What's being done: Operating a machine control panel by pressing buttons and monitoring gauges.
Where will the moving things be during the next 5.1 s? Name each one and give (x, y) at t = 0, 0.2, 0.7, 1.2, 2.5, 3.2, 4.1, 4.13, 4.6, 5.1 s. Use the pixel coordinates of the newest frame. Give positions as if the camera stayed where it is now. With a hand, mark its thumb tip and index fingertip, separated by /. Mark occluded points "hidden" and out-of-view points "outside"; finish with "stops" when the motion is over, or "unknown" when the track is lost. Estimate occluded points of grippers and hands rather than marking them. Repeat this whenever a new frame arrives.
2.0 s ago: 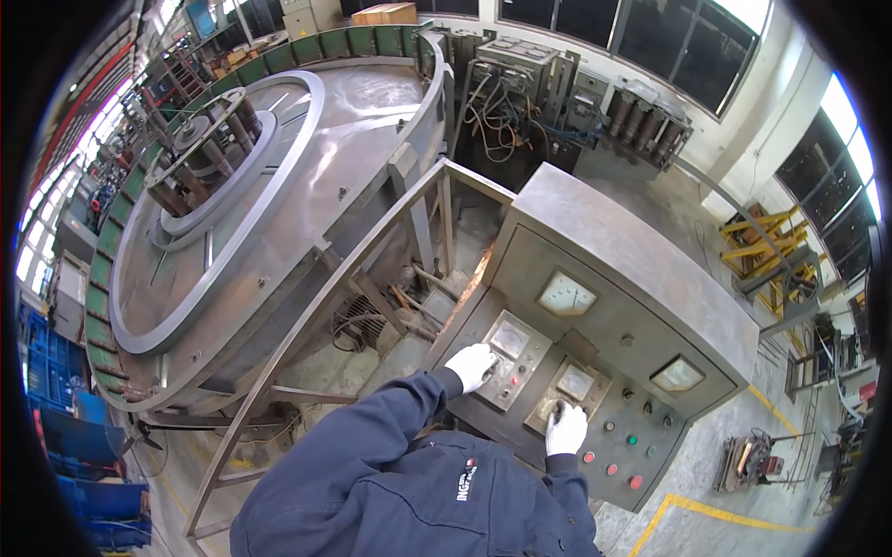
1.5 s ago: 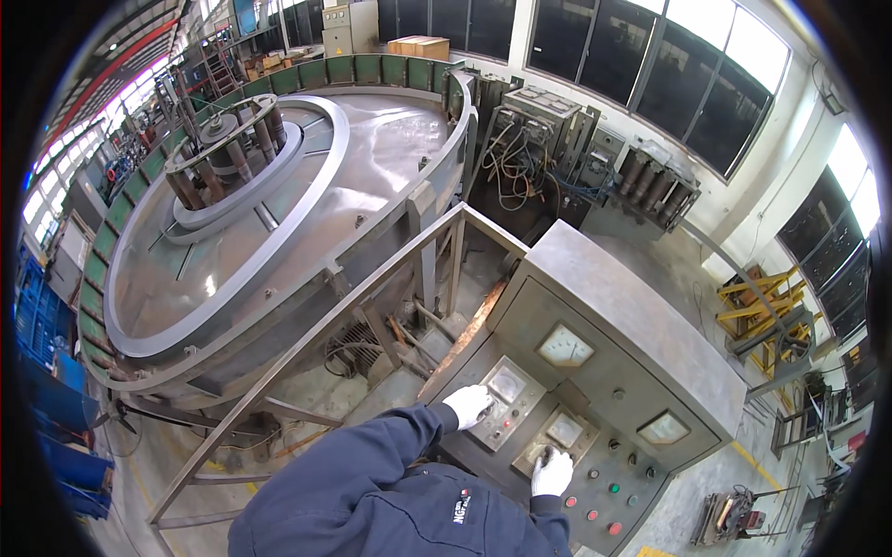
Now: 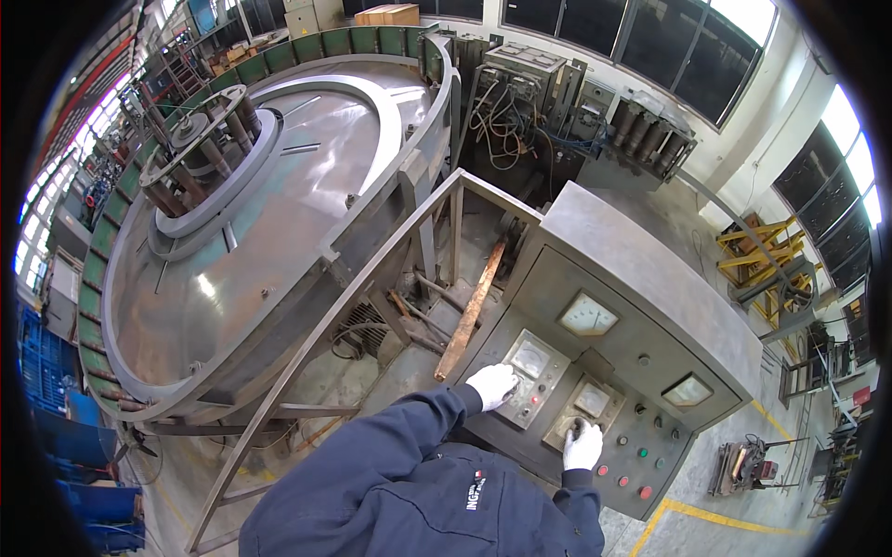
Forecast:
black rotary control knob: (510, 390) (508, 388) (502, 387) (507, 385) (515, 381) (514, 381) (505, 388) (504, 389) (499, 383) (494, 379)
left hand: (510, 393)/(511, 386) (509, 393)/(507, 384) (503, 392)/(504, 381) (508, 391)/(507, 381) (513, 387)/(512, 380) (512, 387)/(511, 380) (506, 388)/(507, 381) (506, 388)/(506, 381) (499, 386)/(505, 377) (493, 380)/(499, 373)

